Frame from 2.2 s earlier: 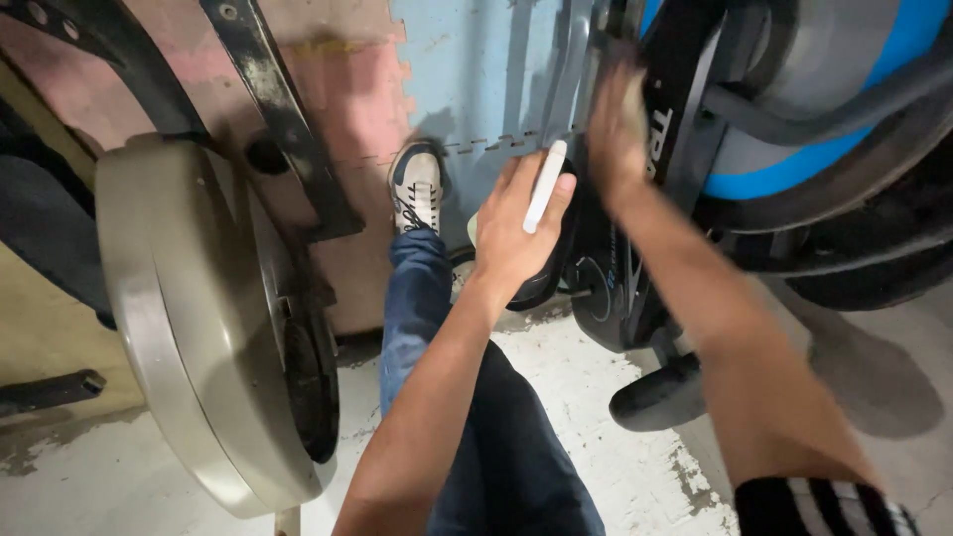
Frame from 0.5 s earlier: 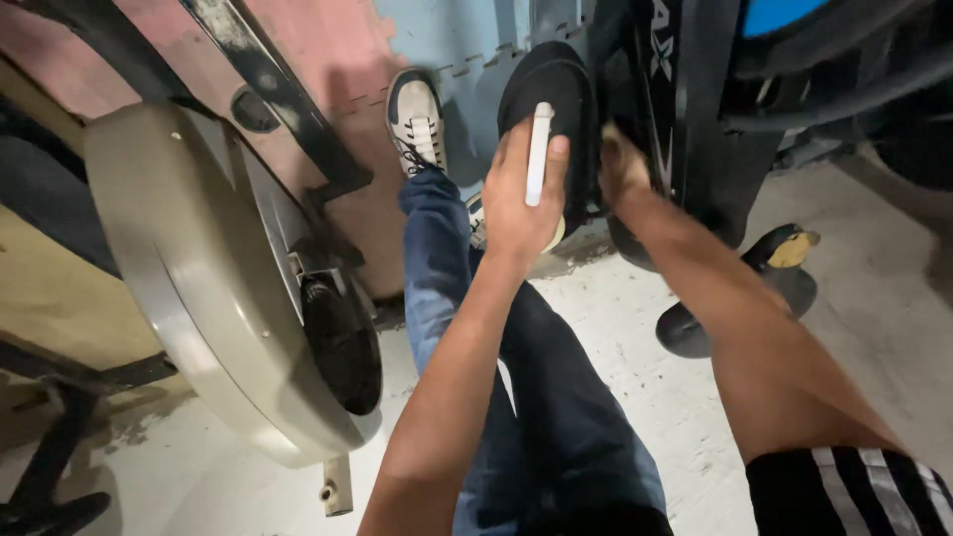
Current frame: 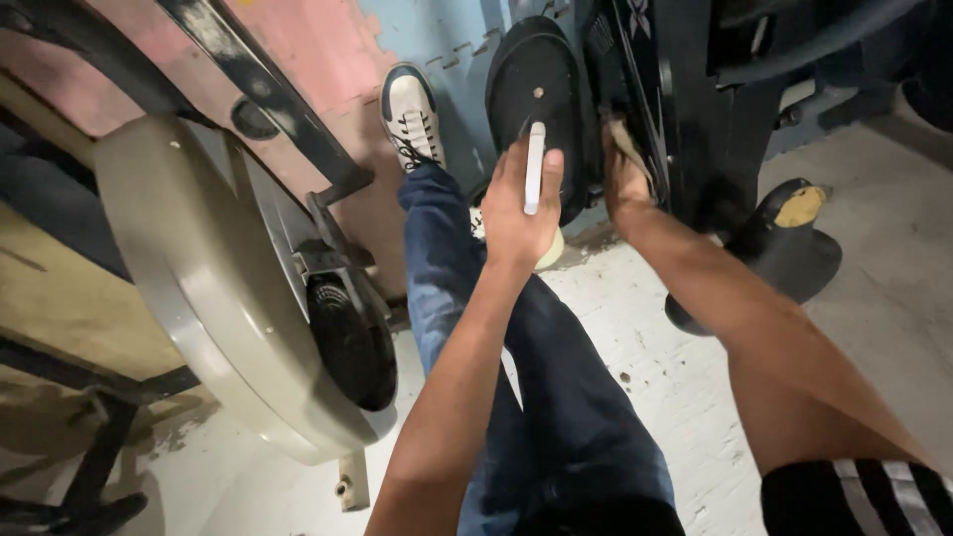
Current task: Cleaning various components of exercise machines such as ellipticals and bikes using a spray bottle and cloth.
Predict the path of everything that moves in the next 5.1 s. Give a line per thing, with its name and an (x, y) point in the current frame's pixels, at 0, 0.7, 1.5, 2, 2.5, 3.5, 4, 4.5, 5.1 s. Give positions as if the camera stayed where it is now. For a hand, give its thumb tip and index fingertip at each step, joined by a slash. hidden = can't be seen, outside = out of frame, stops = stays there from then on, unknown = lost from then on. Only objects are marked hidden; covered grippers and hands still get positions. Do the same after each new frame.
white spray bottle: (536, 186) (613, 241) (627, 265) (661, 268) (633, 321) (636, 324) (706, 369) (765, 349) (809, 367)
brown patterned cloth: (625, 144) (679, 164) (664, 152) (617, 194) (613, 202) (605, 214) (767, 324) (834, 270) (827, 266)
left hand: (555, 152)/(538, 136) (646, 210)/(618, 188) (673, 238)/(636, 221) (695, 263)/(666, 243) (652, 309)/(651, 293) (654, 315)/(644, 301) (734, 357)/(712, 337) (808, 337)/(775, 307) (856, 354)/(833, 321)
right hand: (608, 169)/(601, 123) (633, 154)/(645, 112) (632, 199)/(698, 152) (601, 233)/(626, 204) (640, 262)/(660, 255) (600, 238)/(597, 210) (739, 331)/(784, 328) (826, 249)/(845, 229) (794, 260)/(842, 236)

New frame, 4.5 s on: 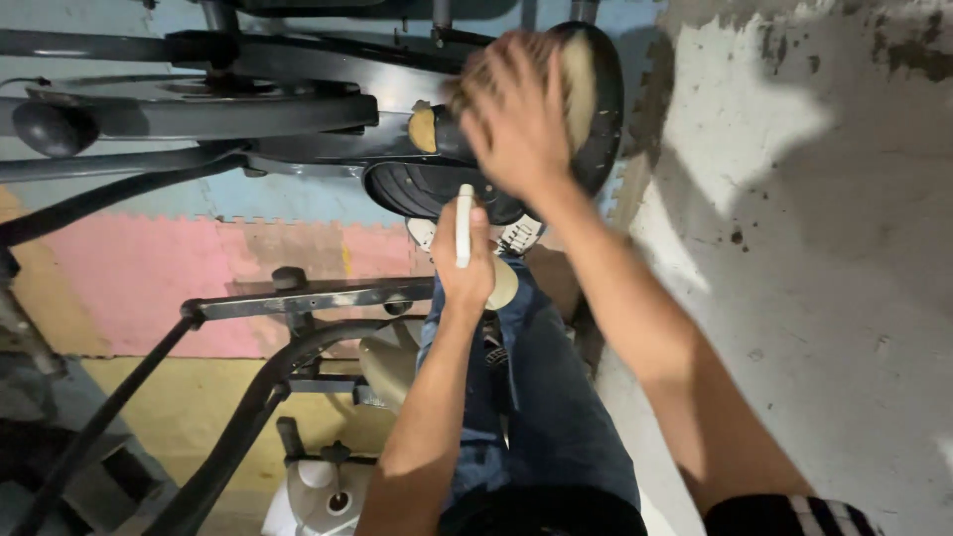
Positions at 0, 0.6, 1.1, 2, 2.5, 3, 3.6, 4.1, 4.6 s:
white spray bottle: (474, 244) (465, 244) (394, 256) (177, 248) (124, 262) (27, 361) outside outside outside
brown patterned cloth: (536, 82) (533, 84) (438, 122) (248, 129) (295, 135) (78, 196) outside outside outside
left hand: (479, 209)/(476, 200) (470, 205)/(465, 189) (393, 222)/(390, 206) (163, 215)/(177, 206) (111, 229)/(118, 218) outside outside outside outside
right hand: (470, 119)/(478, 79) (501, 124)/(493, 75) (417, 150)/(408, 97) (258, 140)/(219, 89) (295, 128)/(269, 88) (126, 213)/(40, 171) outside outside outside

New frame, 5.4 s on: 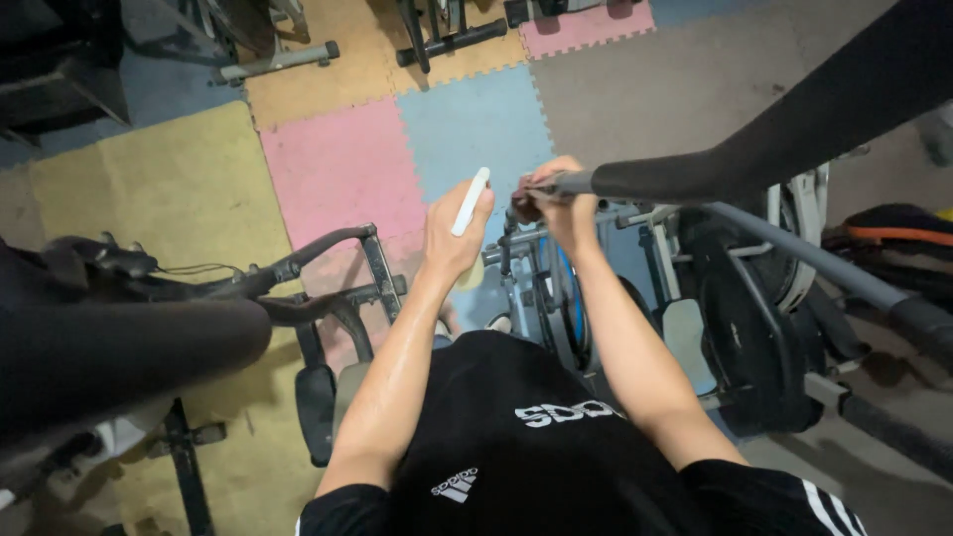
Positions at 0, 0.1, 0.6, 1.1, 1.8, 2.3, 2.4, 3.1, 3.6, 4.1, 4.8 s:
white spray bottle: (469, 217) (476, 213) (504, 160) (550, 85) (594, 35) outside outside (670, 79) (665, 60) (618, 73) (609, 62)
brown patterned cloth: (530, 197) (525, 198) (540, 193) (601, 119) (623, 97) (636, 78) (652, 84) (664, 179) (543, 256) (544, 183) (554, 203)
left hand: (489, 193)/(485, 195) (497, 189)/(493, 189) (536, 140)/(530, 146) (581, 96)/(588, 81) (606, 55)/(628, 41) outside outside (653, 87)/(687, 107) (652, 56)/(663, 93) (605, 68)/(605, 98) (602, 55)/(592, 90)
right hand: (530, 192)/(540, 182) (520, 199)/(526, 189) (543, 208)/(532, 178) (588, 125)/(601, 86) (610, 99)/(627, 68) (629, 71)/(653, 60) (644, 77)/(670, 69) (668, 172)/(690, 178) (533, 247)/(544, 260) (539, 153)/(552, 179) (578, 177)/(571, 203)

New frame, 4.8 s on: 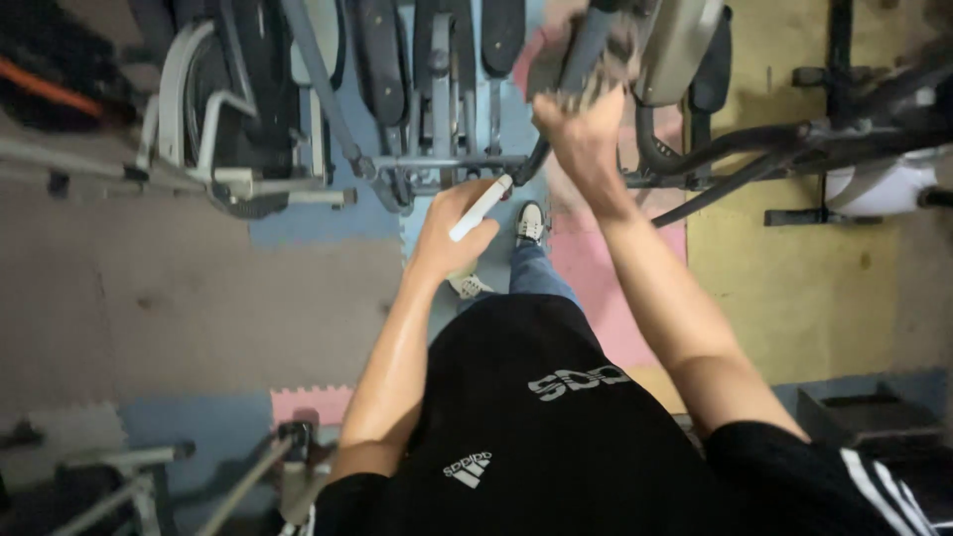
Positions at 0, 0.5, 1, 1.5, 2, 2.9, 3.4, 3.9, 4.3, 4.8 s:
white spray bottle: (476, 217) (448, 230) (451, 233) (435, 249) (437, 230) (384, 249) (372, 246) (381, 248) (379, 244) (363, 256)
brown patterned cloth: (578, 67) (522, 177) (608, 112) (550, 162) (466, 174) (434, 162) (460, 185) (460, 189) (442, 144) (401, 166)
left hand: (486, 223)/(501, 191) (458, 229)/(474, 196) (458, 232)/(473, 195) (442, 248)/(445, 216) (442, 219)/(440, 208) (385, 238)/(382, 225) (374, 234)/(377, 225) (385, 238)/(384, 224) (380, 235)/(380, 222) (364, 245)/(364, 234)
right hand: (534, 101)/(554, 66) (550, 192)/(532, 147) (544, 140)/(543, 104) (533, 180)/(539, 171) (476, 189)/(472, 173) (421, 180)/(432, 141) (468, 185)/(477, 167) (464, 187)/(473, 178) (430, 169)/(433, 132) (417, 157)/(394, 141)

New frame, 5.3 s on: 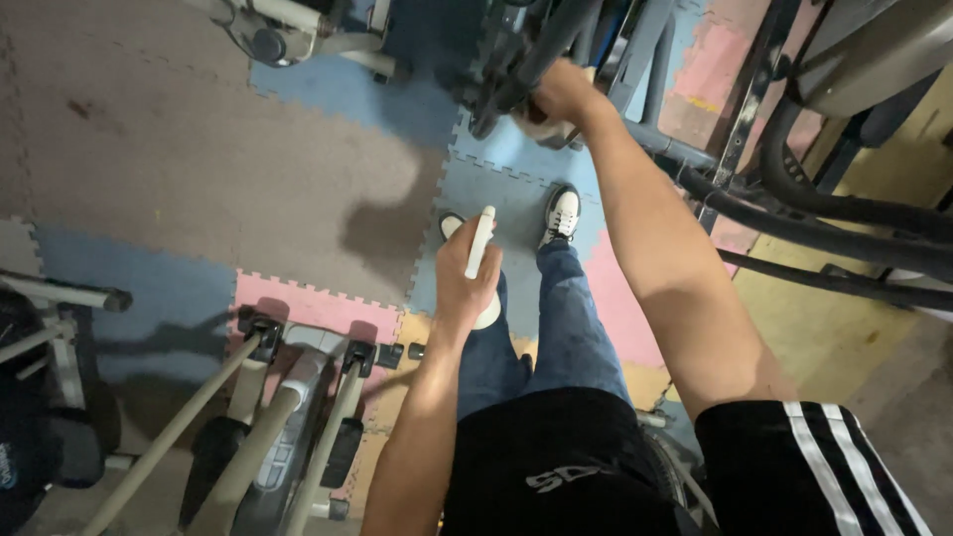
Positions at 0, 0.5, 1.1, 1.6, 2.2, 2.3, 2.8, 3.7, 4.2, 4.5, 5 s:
white spray bottle: (481, 256) (471, 262) (485, 251) (506, 225) (506, 183) (506, 174) (497, 175) (495, 177) (476, 184) (470, 189) (480, 197)
brown patterned cloth: (548, 119) (570, 114) (565, 143) (564, 134) (546, 96) (532, 106) (548, 134) (489, 99) (496, 140) (477, 132) (490, 124)
left hand: (490, 244)/(489, 221) (480, 251)/(477, 226) (490, 238)/(482, 217) (507, 216)/(503, 207) (510, 178)/(501, 169) (511, 172)/(498, 164) (502, 173)/(492, 160) (498, 174)/(491, 169) (478, 180)/(474, 167) (471, 182)/(468, 172) (479, 186)/(475, 172)
right hand: (533, 92)/(531, 87) (555, 158)/(543, 131) (588, 141)/(569, 126) (553, 143)/(539, 132) (542, 100)/(536, 89) (525, 106)/(520, 92) (548, 142)/(552, 120) (505, 118)/(503, 109) (508, 124)/(491, 125) (472, 134)/(474, 127) (505, 125)/(515, 102)

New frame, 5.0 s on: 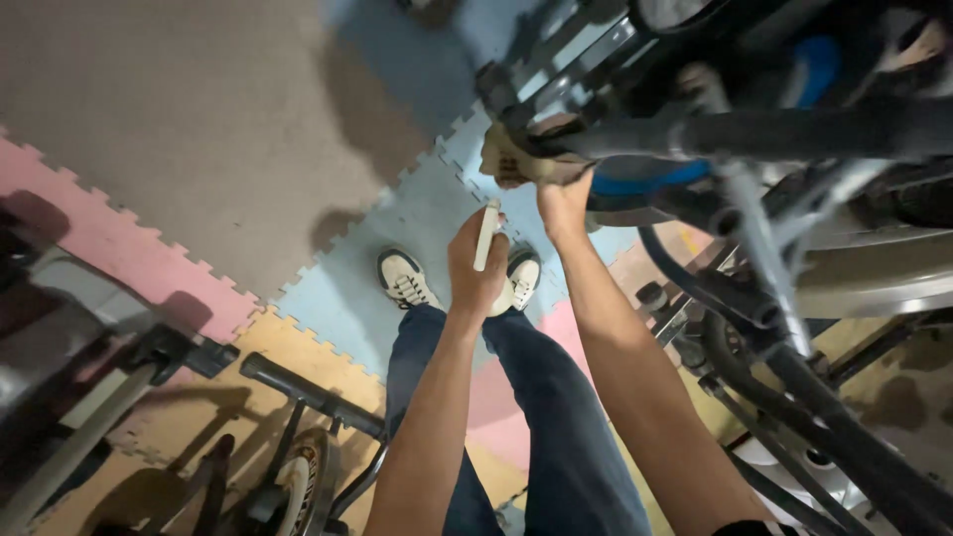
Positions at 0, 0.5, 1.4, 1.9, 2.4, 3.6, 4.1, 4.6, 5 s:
white spray bottle: (488, 250) (521, 295) outside outside outside outside outside outside outside
brown patterned cloth: (524, 155) (549, 144) (698, 309) (726, 298) (768, 301) (888, 398) (837, 391) outside outside
black and blue elliptical bike with saddle: (730, 97) (730, 97) (730, 97) (730, 97) (768, 79) (902, 146) (924, 192) outside outside
left hand: (497, 234)/(499, 212) (537, 281)/(537, 249) outside outside outside outside outside outside outside
right hand: (544, 167)/(568, 147) (566, 147)/(601, 134) (719, 296)/(724, 266) (727, 298)/(742, 237) (766, 299)/(785, 216) (904, 422)/(874, 362) (830, 417)/(831, 360) outside outside

